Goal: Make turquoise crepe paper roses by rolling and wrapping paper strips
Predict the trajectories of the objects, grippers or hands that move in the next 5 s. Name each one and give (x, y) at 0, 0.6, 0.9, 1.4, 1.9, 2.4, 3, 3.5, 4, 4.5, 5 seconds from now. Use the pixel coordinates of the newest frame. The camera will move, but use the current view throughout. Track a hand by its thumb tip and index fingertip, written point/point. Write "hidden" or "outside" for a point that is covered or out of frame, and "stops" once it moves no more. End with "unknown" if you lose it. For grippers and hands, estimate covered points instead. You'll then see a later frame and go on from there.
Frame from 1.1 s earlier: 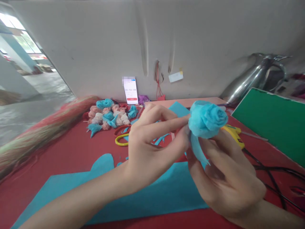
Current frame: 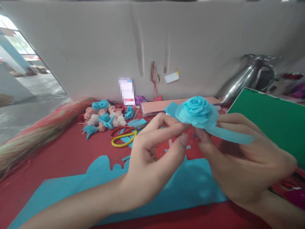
turquoise crepe paper rose: (197, 114) (186, 114) (182, 113) (182, 111) (180, 110) (180, 113) (176, 112) (177, 113) (178, 114) (178, 116) (181, 116)
left hand: (186, 135)/(210, 136) (185, 127)/(187, 126) (184, 124)/(189, 125) (185, 122)/(186, 131) (186, 124)/(183, 137) (185, 124)/(182, 144) (182, 124)/(178, 137) (185, 125)/(181, 146) (186, 126)/(181, 143) (187, 128)/(179, 141) (191, 129)/(183, 154)
right hand: (196, 128)/(197, 134) (184, 128)/(183, 131) (182, 127)/(180, 120) (183, 123)/(180, 130) (182, 123)/(184, 135) (180, 126)/(180, 139) (178, 131)/(168, 135) (179, 129)/(177, 147) (179, 130)/(174, 144) (176, 133)/(169, 149) (179, 135)/(191, 164)

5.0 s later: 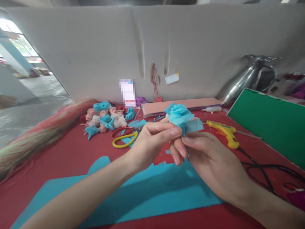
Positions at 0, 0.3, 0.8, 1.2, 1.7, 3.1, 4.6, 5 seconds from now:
turquoise crepe paper rose: (181, 118) (181, 119) (180, 118) (177, 114) (179, 115) (175, 123) (182, 117) (180, 117)
left hand: (190, 130)/(182, 155) (188, 130)/(185, 156) (182, 130)/(183, 148) (181, 126)/(179, 144) (183, 128)/(180, 132) (189, 134)/(176, 137) (182, 128)/(182, 130) (180, 125)/(181, 126)
right hand: (179, 136)/(191, 164) (182, 137)/(197, 169) (182, 134)/(206, 160) (178, 131)/(177, 141) (184, 128)/(183, 119) (186, 140)/(180, 137) (176, 134)/(178, 136) (174, 131)/(171, 128)

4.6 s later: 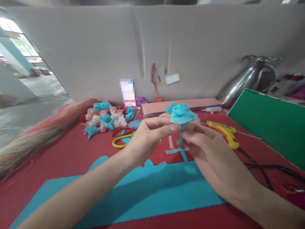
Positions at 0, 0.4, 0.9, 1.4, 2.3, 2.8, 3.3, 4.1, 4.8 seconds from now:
turquoise crepe paper rose: (183, 117) (180, 117) (178, 118) (178, 119) (187, 114) (179, 127) (190, 135) (165, 172) (167, 131)
left hand: (183, 128)/(183, 130) (180, 125)/(181, 126) (177, 125)/(177, 123) (177, 129)/(178, 128) unknown
right hand: (176, 134)/(178, 136) (174, 131)/(171, 128) (172, 129)/(166, 125) (172, 133)/(169, 126) (184, 127)/(182, 136) (174, 141)/(168, 143) (176, 141)/(167, 150) (168, 162)/(154, 174) (161, 141)/(161, 145)

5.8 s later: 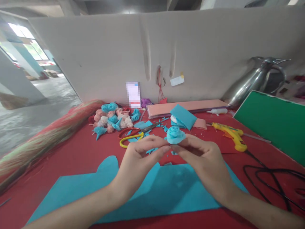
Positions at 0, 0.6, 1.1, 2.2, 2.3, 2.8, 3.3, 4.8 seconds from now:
left hand: (170, 147)/(177, 150) (176, 145)/(176, 147) (176, 142)/(173, 152) (174, 143)/(176, 153) (172, 141)/(174, 152) (173, 142)/(177, 155) (176, 144)/(180, 160) (167, 142)/(168, 140)
right hand: (170, 146)/(168, 150) (174, 146)/(175, 153) (174, 149)/(178, 159) (171, 152)/(175, 162) (174, 150)/(176, 163) (173, 151)/(179, 167) (176, 151)/(184, 168) (229, 130)/(230, 129)

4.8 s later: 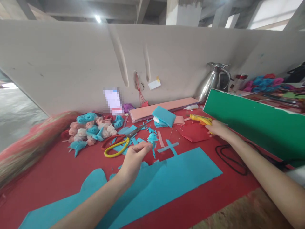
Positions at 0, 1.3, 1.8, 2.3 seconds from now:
turquoise crepe paper rose: (152, 138) hidden hidden (181, 106)
yellow hot glue gun: (205, 121) (199, 122) (201, 122) (217, 109)
right hand: (200, 122)/(201, 121) (197, 125)/(197, 126) (198, 123)/(198, 124) (212, 110)/(210, 110)

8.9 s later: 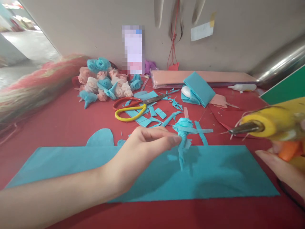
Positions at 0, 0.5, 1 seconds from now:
turquoise crepe paper rose: (184, 130) (170, 113) (158, 91)
left hand: (182, 139)/(176, 158) (169, 117)/(166, 132) (156, 101)/(158, 110)

